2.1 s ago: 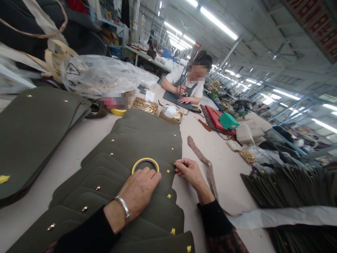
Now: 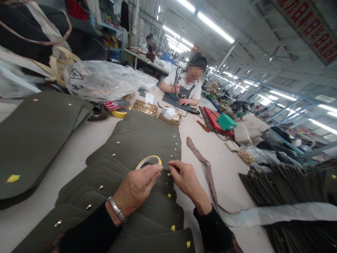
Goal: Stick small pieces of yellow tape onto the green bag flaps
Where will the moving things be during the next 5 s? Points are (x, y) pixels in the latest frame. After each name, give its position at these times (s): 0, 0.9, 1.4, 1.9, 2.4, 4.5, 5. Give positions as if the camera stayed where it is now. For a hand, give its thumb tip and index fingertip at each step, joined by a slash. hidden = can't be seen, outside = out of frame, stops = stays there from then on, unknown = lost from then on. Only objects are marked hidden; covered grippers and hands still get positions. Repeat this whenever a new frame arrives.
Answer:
stack of green bag flaps: (121, 200) (121, 200) (121, 200) (121, 200) (121, 200) (116, 226) outside
left hand: (158, 175)/(163, 169) (157, 175)/(160, 178) (152, 175)/(155, 179) stops
right hand: (171, 170)/(165, 169) (165, 174)/(162, 177) (174, 155)/(173, 158) (174, 156)/(174, 152) (172, 156)/(171, 159) (143, 165)/(142, 170) (112, 220)/(116, 232)

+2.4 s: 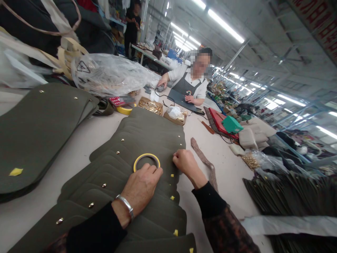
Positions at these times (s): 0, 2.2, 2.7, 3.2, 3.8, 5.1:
stack of green bag flaps: (124, 199) (117, 227) outside outside outside (154, 234)
right hand: (176, 156)/(174, 159) (147, 164)/(145, 169) (115, 223)/(118, 235) outside outside/(151, 228) (242, 217)/(216, 192)

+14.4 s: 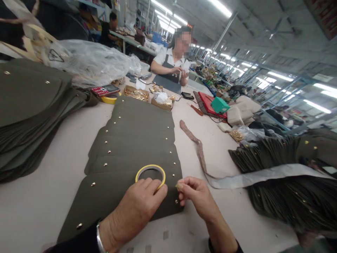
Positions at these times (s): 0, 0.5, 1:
small yellow tape piece: (178, 186) (175, 202) (177, 202)
right hand: (177, 184)/(177, 189) (179, 202)/(177, 208) (185, 202)/(181, 204)

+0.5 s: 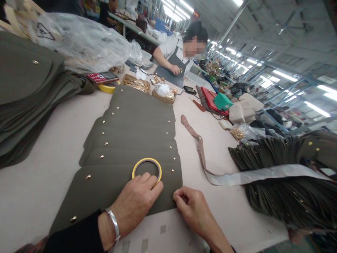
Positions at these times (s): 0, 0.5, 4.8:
small yellow tape piece: (174, 197) (176, 205) (176, 205)

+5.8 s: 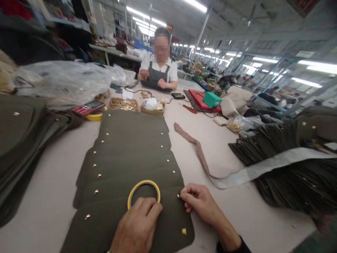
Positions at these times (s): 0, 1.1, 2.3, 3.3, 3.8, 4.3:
yellow tape roll: (144, 197) (145, 201) (143, 201) (146, 214) (147, 209) (148, 205)
small yellow tape piece: (180, 195) (179, 202) stops
left hand: (154, 219)/(162, 216) (155, 216)/(161, 218) (155, 215)/(161, 215) (159, 228)/(166, 205) unknown
right hand: (182, 197)/(183, 203) (190, 197)/(187, 199) (182, 198)/(178, 198) (175, 216)/(167, 212) unknown

